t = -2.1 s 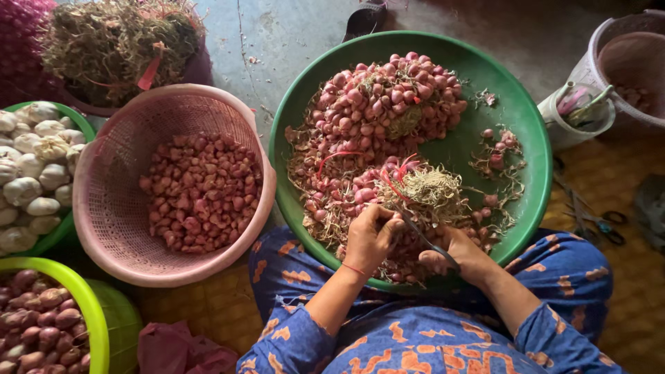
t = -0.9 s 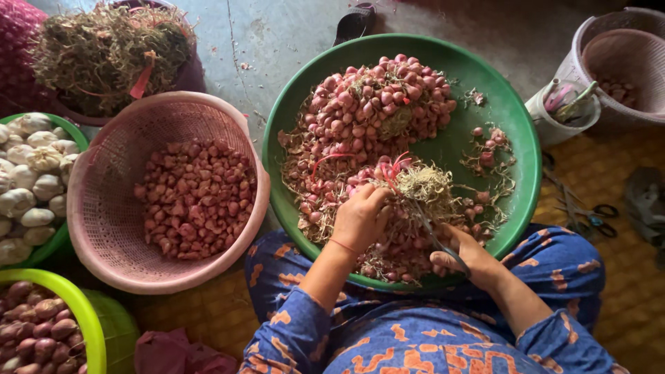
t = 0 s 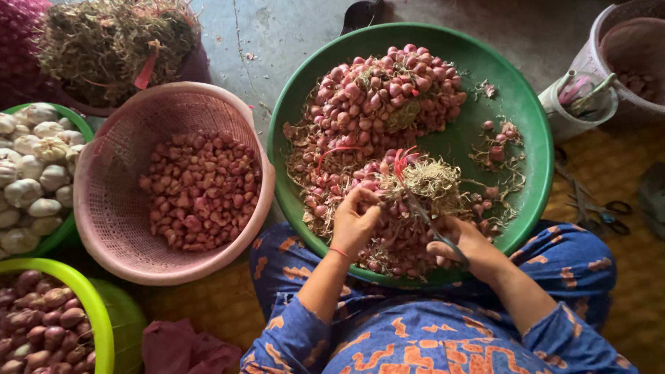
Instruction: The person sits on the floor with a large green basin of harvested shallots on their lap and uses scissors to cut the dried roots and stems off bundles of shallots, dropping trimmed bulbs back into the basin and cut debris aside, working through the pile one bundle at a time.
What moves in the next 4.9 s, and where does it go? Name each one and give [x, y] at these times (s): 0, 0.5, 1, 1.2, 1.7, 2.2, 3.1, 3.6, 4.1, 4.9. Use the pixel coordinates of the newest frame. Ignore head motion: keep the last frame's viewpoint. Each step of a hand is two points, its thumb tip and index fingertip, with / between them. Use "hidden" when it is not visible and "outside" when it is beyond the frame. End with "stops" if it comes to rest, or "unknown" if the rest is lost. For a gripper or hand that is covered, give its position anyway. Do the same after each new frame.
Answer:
dark-handled scissors: [435, 231] [442, 248] [443, 235] [449, 238] [429, 232] [441, 233] [421, 227] [427, 213] [432, 201] [469, 202]
shallot bundle with dry stems and red tie: [412, 191] [412, 191] [412, 191] [412, 191] [412, 191] [412, 191] [412, 191] [412, 191] [412, 191] [435, 186]
left hand: [380, 205]/[378, 203] [392, 215]/[383, 214] [398, 213]/[390, 216] [408, 212]/[393, 208] [400, 218]/[393, 215] [289, 188]/[266, 170] [385, 209]/[384, 214] [386, 215]/[392, 218] [398, 219]/[392, 210] [417, 195]/[414, 178]
right hand: [428, 248]/[428, 237] [440, 268]/[441, 252] [438, 251]/[434, 227] [445, 258]/[444, 241] [422, 247]/[427, 235] [424, 245]/[433, 230] [413, 244]/[421, 235] [408, 226]/[410, 196] [409, 221]/[411, 192] [451, 209]/[472, 180]

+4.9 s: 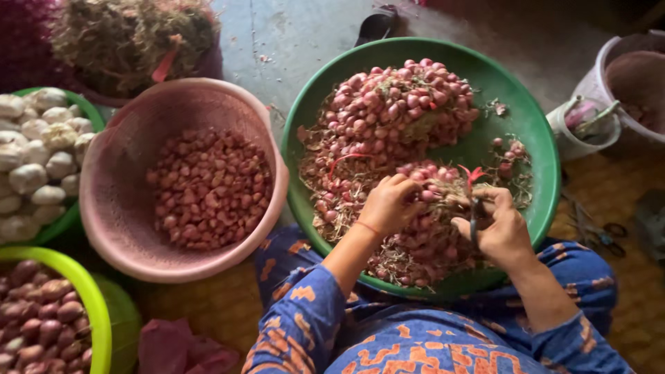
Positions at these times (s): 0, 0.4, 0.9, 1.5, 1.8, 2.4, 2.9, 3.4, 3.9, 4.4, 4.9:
dark-handled scissors: [474, 216] [445, 258] [446, 236] [437, 236] [457, 235] [442, 247] [441, 246] [435, 235] [443, 255] [429, 241] [424, 249]
left hand: [422, 206]/[421, 189] [414, 209]/[404, 202] [404, 209]/[395, 202] [411, 210]/[406, 207] [412, 193]/[410, 189] [412, 205]/[401, 201] [405, 196]/[401, 201] [406, 207]/[401, 207] [405, 225]/[396, 217] [403, 229]/[398, 221] [378, 214]/[382, 223]
right hand: [456, 222]/[477, 195] [438, 274]/[443, 261] [434, 250]/[436, 243] [425, 249]/[431, 243] [445, 248]/[445, 238] [433, 262]/[435, 257] [435, 258]/[436, 255] [424, 245]/[428, 238] [439, 275]/[443, 263] [422, 255]/[428, 247] [415, 261]/[422, 251]

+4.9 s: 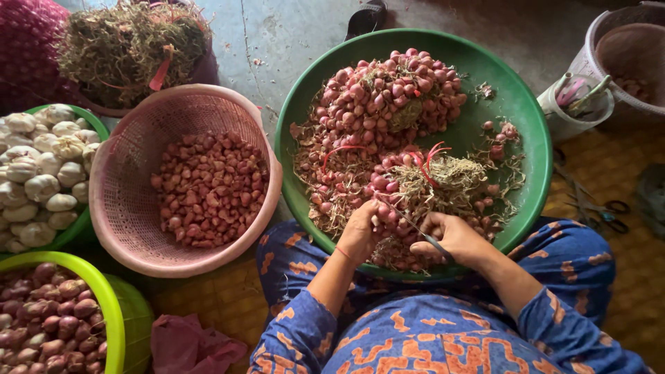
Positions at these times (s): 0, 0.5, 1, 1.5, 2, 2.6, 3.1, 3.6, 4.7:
dark-handled scissors: [424, 236] [442, 233] [429, 235] [436, 234] [420, 241] [425, 232] [436, 210] [437, 232] [425, 223]
left hand: [376, 204]/[381, 213] [399, 202]/[391, 190] [394, 211]/[389, 211] [376, 189]/[373, 179] [384, 203]/[377, 205] [395, 214]/[394, 206] [313, 178]/[292, 155] [398, 187]/[390, 182] [395, 197]/[390, 198]
right hand: [415, 249]/[423, 239] [437, 251]/[441, 237] [417, 243]/[426, 232] [425, 245]/[431, 233] [408, 250]/[417, 232] [413, 243]/[425, 230] [424, 223]/[431, 214] [427, 242]/[434, 235] [412, 234]/[416, 231]

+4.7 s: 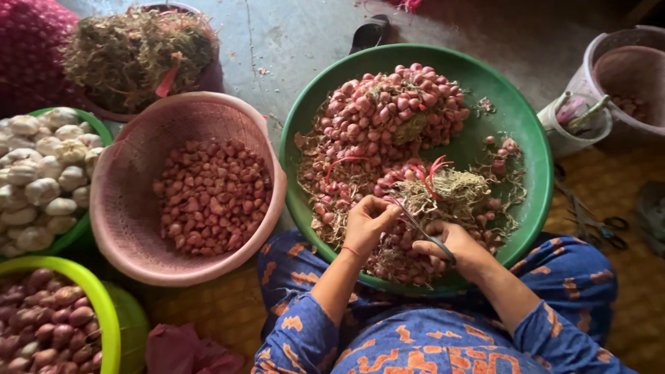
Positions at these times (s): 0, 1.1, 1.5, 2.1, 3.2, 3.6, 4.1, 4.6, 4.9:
dark-handled scissors: [426, 235] [440, 246] [427, 234] [463, 156] [444, 252] [429, 241] [441, 242] [437, 248] [435, 241]
shallot bundle with dry stems and red tie: [432, 195] [432, 195] [432, 195] [421, 186] [421, 196] stops
right hand: [413, 245]/[417, 242] [429, 257]/[433, 249] [415, 247]/[422, 241] [428, 171]/[453, 152] [443, 266]/[446, 263] [423, 243]/[419, 245] [434, 254]/[433, 249] [427, 258]/[432, 256] [421, 246]/[424, 240]

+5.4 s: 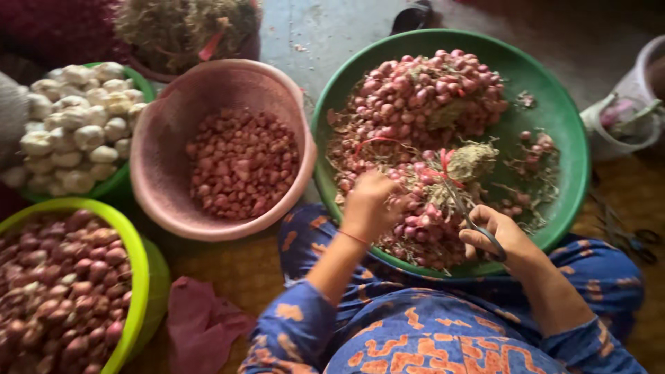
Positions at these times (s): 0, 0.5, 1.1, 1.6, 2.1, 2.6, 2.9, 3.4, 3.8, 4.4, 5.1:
dark-handled scissors: [470, 222] [459, 247] [440, 238] [462, 247] [442, 238] [454, 244] [457, 255] [459, 252] [436, 239] [438, 237] [443, 256]
left hand: [406, 199]/[395, 190] [413, 197]/[417, 193] [412, 207]/[410, 206] [427, 229]/[416, 216] [413, 214]/[409, 212] [409, 221]/[403, 217] [409, 222]/[400, 223] [412, 217]/[404, 221] [408, 219]/[404, 224] [404, 219]/[402, 223] [410, 237]/[407, 234]
right hand: [460, 236]/[464, 231] [452, 262]/[459, 257] [426, 245]/[433, 240] [456, 261]/[461, 252] [435, 251]/[436, 246] [448, 260]/[450, 250] [456, 277]/[460, 267] [457, 272]/[462, 265] [429, 252]/[434, 250] [431, 249]/[437, 245] [437, 272]/[443, 261]

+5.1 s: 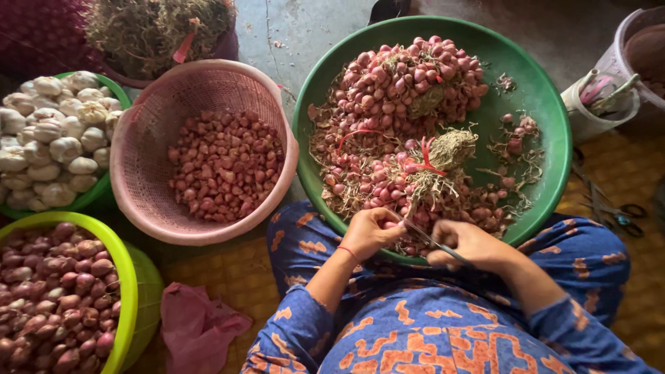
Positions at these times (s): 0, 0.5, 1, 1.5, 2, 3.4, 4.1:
dark-handled scissors: [435, 244] [453, 236] [446, 247] [436, 218] [430, 215] [462, 237] [430, 230]
left hand: [402, 227]/[399, 225] [405, 212]/[401, 211] [402, 219]/[397, 217] [407, 205]/[400, 203] [402, 205]/[397, 196] [403, 215]/[404, 211] [403, 219]/[396, 215]
right hand: [430, 260]/[436, 249] [447, 252]/[453, 240] [439, 261]/[446, 248] [430, 231]/[434, 223] [424, 227]/[431, 220] [459, 256]/[462, 242] [424, 242]/[432, 237]

